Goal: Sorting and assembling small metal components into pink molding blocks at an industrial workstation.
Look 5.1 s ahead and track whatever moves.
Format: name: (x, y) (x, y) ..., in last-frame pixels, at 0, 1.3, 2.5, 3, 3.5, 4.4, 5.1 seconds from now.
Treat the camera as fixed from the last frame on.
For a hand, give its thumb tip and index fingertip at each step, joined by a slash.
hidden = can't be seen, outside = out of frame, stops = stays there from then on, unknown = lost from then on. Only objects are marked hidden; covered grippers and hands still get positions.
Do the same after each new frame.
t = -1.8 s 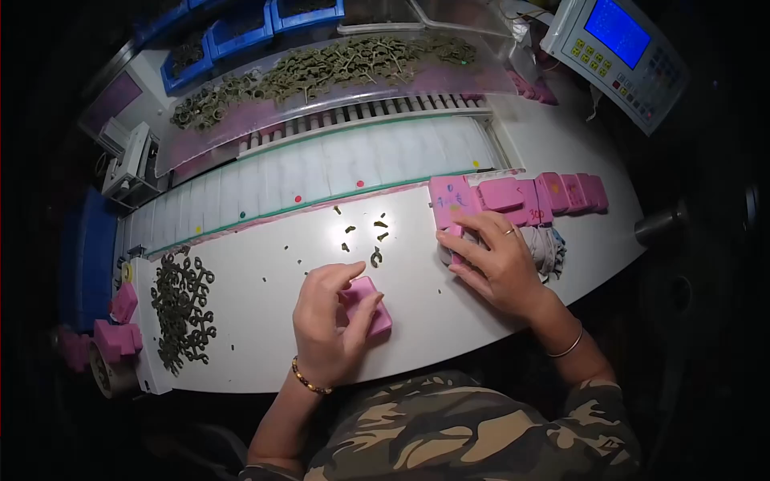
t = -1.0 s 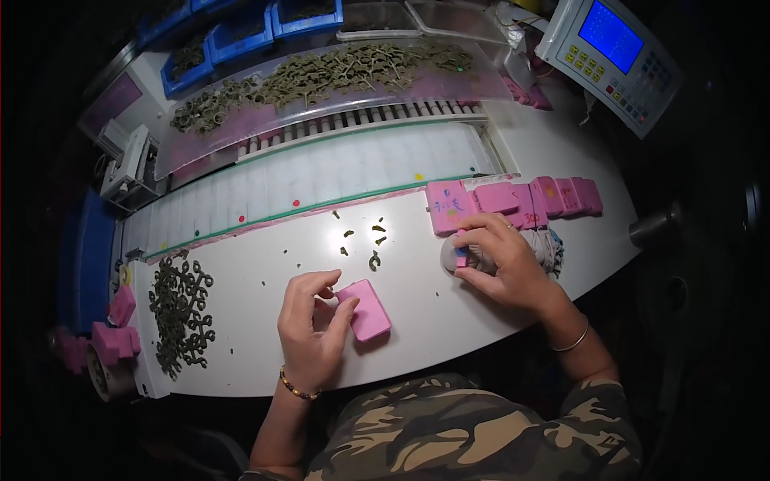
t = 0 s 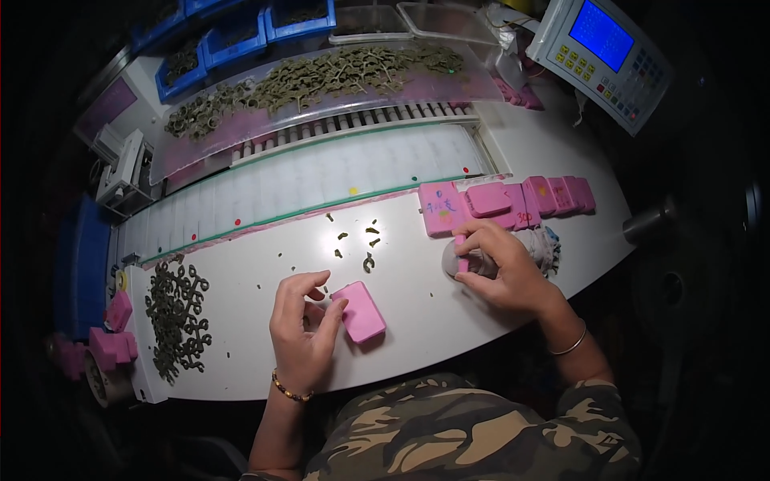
pink rubber mold block: (359, 313) (361, 313) (349, 288) (357, 291) (362, 293) (359, 296) (365, 289)
pink and blue mold core: (462, 255) (440, 265) (390, 313) (360, 294) (367, 295) hidden hidden
left hand: (338, 305)/(325, 277) (373, 342)/(362, 308) (352, 304)/(352, 293) (387, 311)/(348, 290) (385, 309)/(353, 296) (370, 320)/(368, 299) (362, 312)/(362, 286)
right hand: (463, 275)/(465, 252) (433, 295)/(438, 238) (388, 336)/(379, 288) (356, 313)/(360, 267) (364, 313)/(370, 276) (358, 312)/(368, 273) (352, 314)/(369, 259)

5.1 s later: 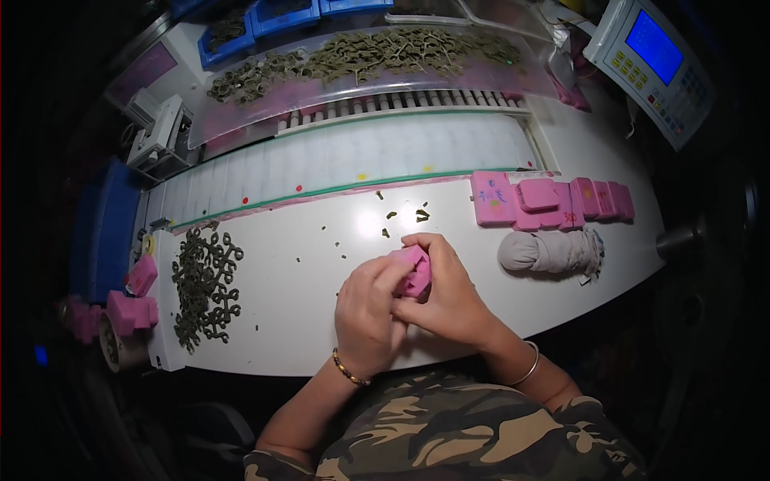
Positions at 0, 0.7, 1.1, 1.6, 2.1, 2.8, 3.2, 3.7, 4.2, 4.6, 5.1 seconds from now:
pink rubber mold block: (411, 272) (424, 239) (396, 238) (277, 153) (248, 160) (230, 165) (205, 173) (306, 233) (328, 259) stops
left hand: (403, 295)/(409, 268) (410, 282)/(368, 255) (399, 265)/(381, 243) (289, 160)/(271, 157) (311, 186)/(292, 171) (238, 186)/(220, 174) (207, 182)/(194, 175) (297, 253)/(284, 232) (323, 282)/(309, 261) (331, 286)/(312, 254) (325, 283)/(312, 263)
right hand: (393, 297)/(416, 241) (448, 237)/(444, 197) (432, 253)/(436, 195) (618, 159)/(630, 135) (662, 129)/(672, 123) (650, 125)/(653, 118) (651, 128)/(657, 122) (649, 131)/(653, 127) (657, 138)/(663, 132) (652, 133)/(659, 128) (667, 140)/(666, 131)

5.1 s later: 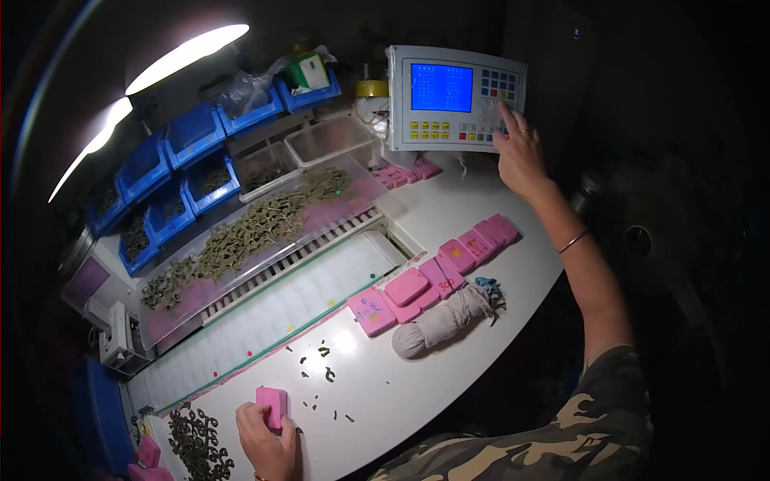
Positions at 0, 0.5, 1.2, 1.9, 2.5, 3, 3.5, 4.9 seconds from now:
pink rubber mold block: (272, 406) (272, 406) (272, 406) (273, 406) (255, 407) (246, 392) (182, 355) (164, 370)
row of marked pink molds: (433, 277) (433, 277) (433, 277) (433, 277) (433, 277) (433, 277) (433, 277) (387, 315)
left hand: (284, 423)/(267, 412) (285, 423)/(268, 413) (286, 422)/(269, 413) (287, 421)/(270, 413) (286, 417)/(253, 405) (275, 398)/(249, 384) (196, 352)/(180, 354) (318, 357)/(306, 354)
right hand: (506, 150)/(501, 143) (502, 150)/(501, 147) (502, 151)/(502, 148) (490, 154)/(488, 148) (500, 142)/(499, 137) (501, 141)/(503, 138) (491, 150)/(493, 143) (468, 264)/(469, 251)

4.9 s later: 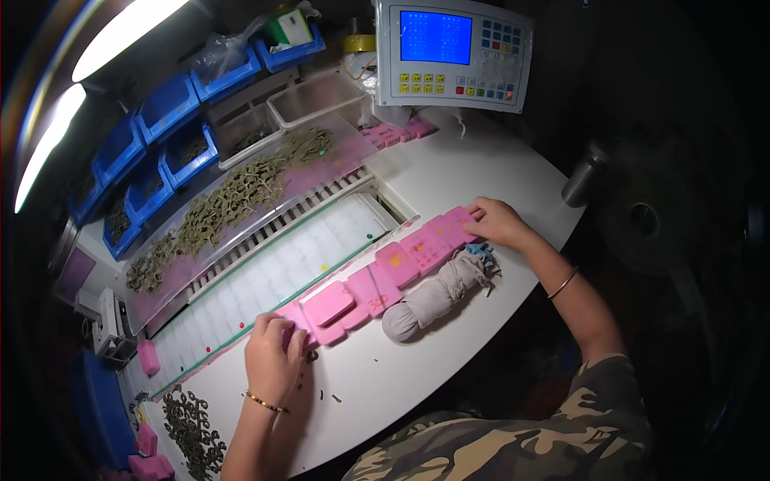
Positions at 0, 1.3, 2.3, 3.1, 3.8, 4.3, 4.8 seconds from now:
gray cloth powder pouch: (436, 297) (436, 297) (436, 297) (436, 297) (436, 297) (430, 306) (345, 366)
row of marked pink molds: (375, 285) (299, 330) stops
pink rubber mold block: hidden (337, 401) (326, 387) (330, 392) (339, 393) (336, 387) (345, 402)
pink and blue mold core: hidden hidden hidden (347, 408) (316, 314) stops
small pink and blue core plug: hidden hidden hidden (337, 413) (306, 318) stops
dark green molded ring: hidden hidden (329, 391) (325, 348) (322, 311) (320, 321) (320, 321)
left hand: (303, 333)/(291, 329) (349, 418)/(329, 393) (314, 391)/(312, 387) (359, 418)/(328, 379) (362, 418)/(329, 374) (361, 418)/(328, 361) (361, 409)/(325, 360)
right hand: (464, 230)/(466, 216) (371, 413)/(341, 395) (357, 399)/(335, 399) (358, 415)/(340, 396) (322, 320)/(314, 306) (437, 316)/(400, 314) (352, 389)/(317, 387)

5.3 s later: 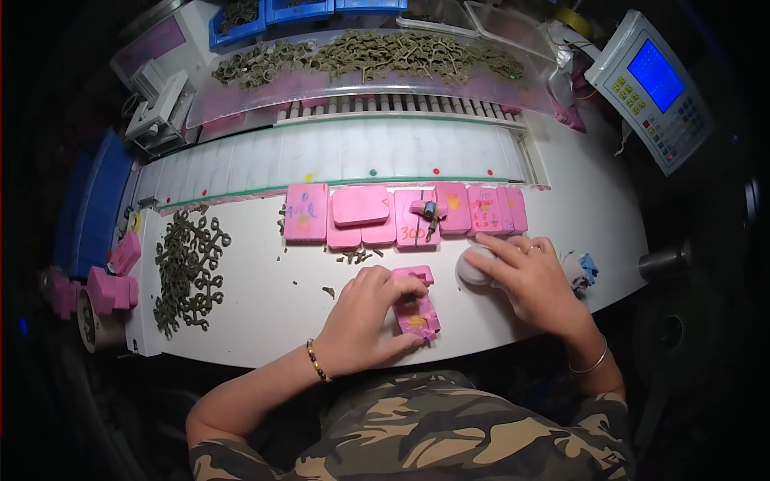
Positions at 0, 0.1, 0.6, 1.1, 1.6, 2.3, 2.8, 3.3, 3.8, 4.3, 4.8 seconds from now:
gray cloth powder pouch: (511, 267) (515, 264) (531, 269) stops
pink rubber mold block: (415, 305) (424, 313) (432, 322) stops
pink and blue mold core: (432, 210) (432, 210) (433, 216) (435, 244) (433, 258) (456, 242) (445, 267) (450, 269) (469, 247) hidden hidden
small pink and blue core plug: (417, 207) (417, 207) (412, 214) (404, 244) hidden hidden hidden hidden hidden hidden hidden
dark green molded ring: (433, 219) (433, 219) (426, 220) (423, 240) (415, 246) (403, 250) (394, 236) (386, 222) (391, 211) (415, 238) (406, 243)
left hand: (412, 336)/(418, 295) (420, 345)/(431, 318) (410, 278)/(413, 251) (401, 247)/(408, 235) (414, 258)/(414, 244) (402, 254)/(402, 241) (404, 263)/(405, 253) (388, 238)/(390, 234) (368, 209)/(384, 201) (378, 257)/(400, 246) (396, 260)/(398, 237)
right hand: (501, 282)/(476, 256) (491, 275)/(474, 240) (444, 223)/(440, 213) (437, 251)/(437, 234) (428, 267)/(434, 252) (429, 257)/(431, 249) (417, 260)/(421, 258) (425, 254)/(430, 250) (436, 247)/(433, 240) (428, 237)/(408, 225) (424, 241)/(399, 231)

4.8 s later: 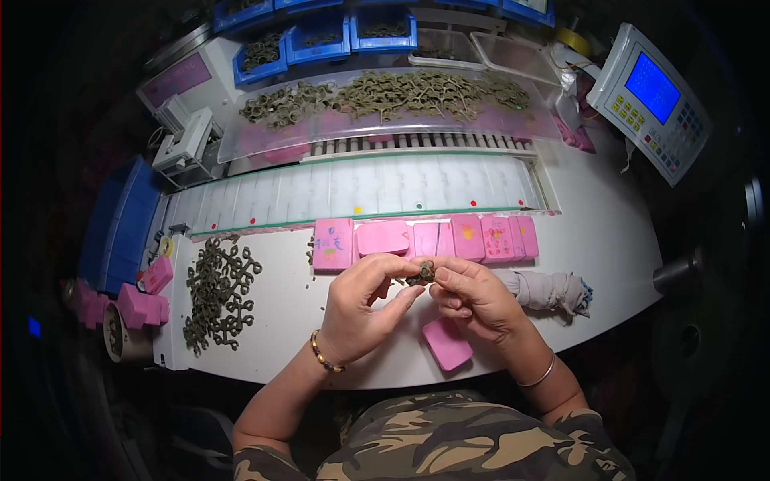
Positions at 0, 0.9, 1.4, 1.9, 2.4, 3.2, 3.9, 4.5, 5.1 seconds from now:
pink and blue mold core: hidden (471, 278) (472, 275) (456, 291) (457, 298) (454, 303) (459, 306) (528, 285) (519, 293)
small pink and blue core plug: hidden hidden (425, 266) (431, 290) (439, 296) (442, 301) (488, 301) (524, 300) (515, 304)
left hand: (414, 289)/(415, 268) (440, 49)/(421, 38) (431, 263)/(430, 251) (424, 294)/(425, 273) (432, 306)/(435, 287) (440, 305)/(443, 290) (447, 321)/(455, 304) (447, 319)/(446, 285) (423, 316)/(420, 281)
right hand: (438, 271)/(417, 262) (471, 285)/(459, 263) (478, 283)/(475, 257) (461, 308)/(464, 285) (459, 310)/(468, 293) (465, 314)/(469, 304) (448, 327)/(455, 283) (505, 311)/(516, 268) (517, 308)/(520, 284)

